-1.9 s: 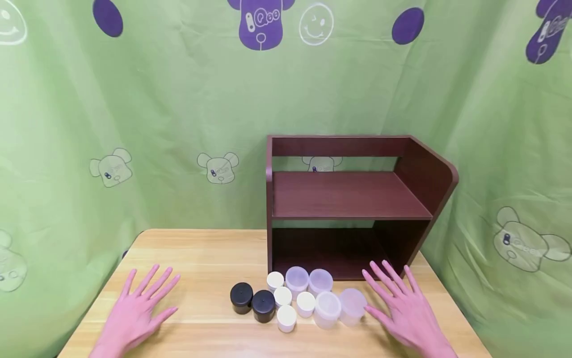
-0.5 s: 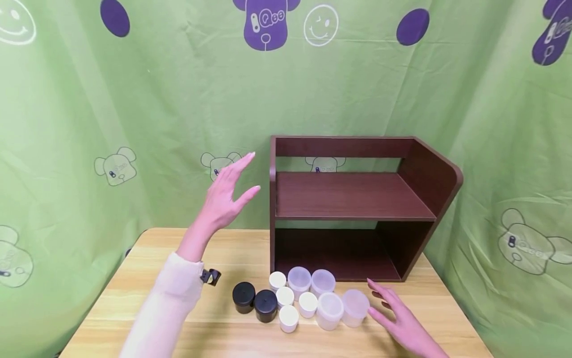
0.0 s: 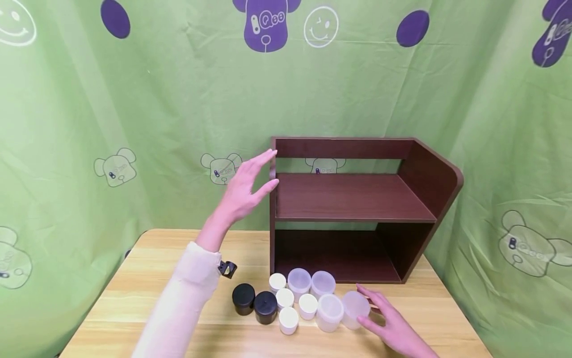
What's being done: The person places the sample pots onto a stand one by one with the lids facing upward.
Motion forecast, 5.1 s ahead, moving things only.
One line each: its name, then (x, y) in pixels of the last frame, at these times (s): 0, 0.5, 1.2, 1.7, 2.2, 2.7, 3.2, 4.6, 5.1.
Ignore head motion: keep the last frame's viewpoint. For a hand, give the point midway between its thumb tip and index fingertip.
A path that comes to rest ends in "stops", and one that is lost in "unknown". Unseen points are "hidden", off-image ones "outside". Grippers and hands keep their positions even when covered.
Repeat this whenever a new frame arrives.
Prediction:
translucent plastic sample pot: (355, 309) (355, 310) (354, 309) (363, 299) (364, 276) (350, 234) (326, 193) (291, 169) (290, 172)
right hand: (370, 299) (364, 302) (363, 302) (371, 290) (374, 267) (361, 225) (337, 187) (304, 163) (303, 166)

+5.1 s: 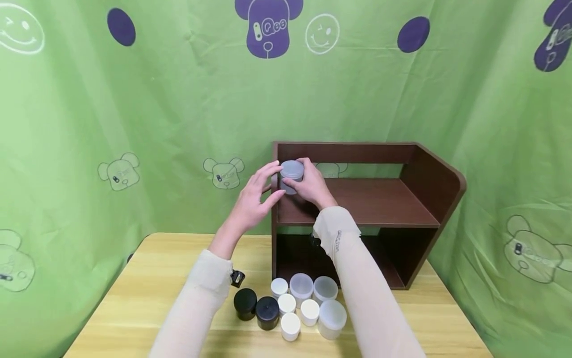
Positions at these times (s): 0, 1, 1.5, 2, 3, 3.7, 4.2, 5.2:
translucent plastic sample pot: (332, 319) (332, 319) (332, 319) (332, 319) (330, 318) (330, 317) (332, 312) (322, 240)
right hand: (304, 170) (307, 167) (322, 177) (329, 239) (343, 308) (342, 310) (345, 303) (338, 232)

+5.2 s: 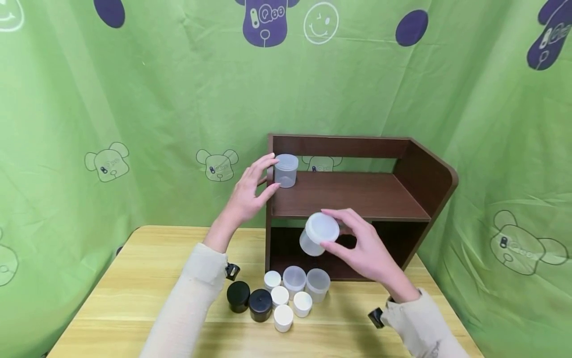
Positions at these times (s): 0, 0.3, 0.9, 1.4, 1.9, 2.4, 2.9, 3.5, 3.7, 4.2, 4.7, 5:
translucent plastic sample pot: (319, 234) (311, 207) (297, 180) (290, 181) stops
right hand: (335, 226) (327, 199) (313, 170) (305, 170) (301, 172) (301, 172) (302, 172) (319, 195) (319, 215) (326, 248) (330, 266) (328, 274)

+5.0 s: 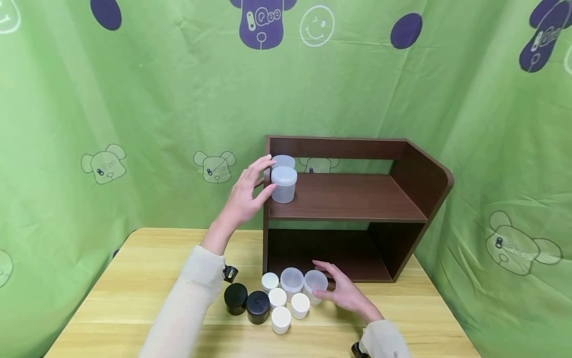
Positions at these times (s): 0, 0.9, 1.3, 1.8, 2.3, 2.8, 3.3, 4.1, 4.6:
translucent plastic sample pot: (315, 286) (317, 284) (322, 275) (326, 259) (329, 228) (324, 195) (319, 174) (311, 162) (309, 167)
right hand: (326, 274) (326, 275) (331, 267) (336, 251) (339, 221) (334, 187) (329, 165) (323, 152) (319, 157)

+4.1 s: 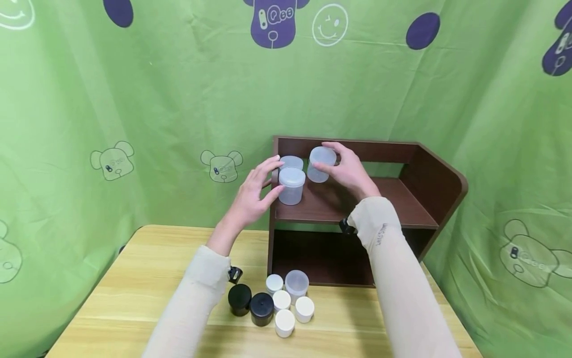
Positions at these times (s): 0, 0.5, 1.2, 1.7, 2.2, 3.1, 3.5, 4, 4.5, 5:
translucent plastic sample pot: (321, 164) (318, 169) (314, 173) stops
right hand: (332, 154) (328, 159) (325, 162) (325, 162) (326, 163) (326, 185) (314, 221) (302, 256) (302, 266) (304, 273)

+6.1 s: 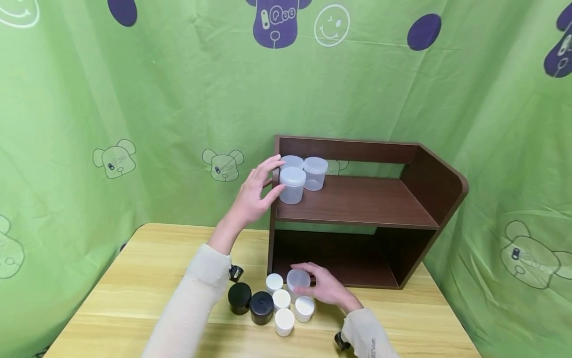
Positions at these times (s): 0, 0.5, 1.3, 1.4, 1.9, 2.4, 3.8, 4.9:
translucent plastic sample pot: (298, 283) (302, 280) (310, 267) (310, 266) (312, 262) (317, 253) (329, 198) (320, 187)
right hand: (306, 276) (310, 270) (318, 257) (319, 256) (321, 253) (326, 245) (344, 188) (334, 172)

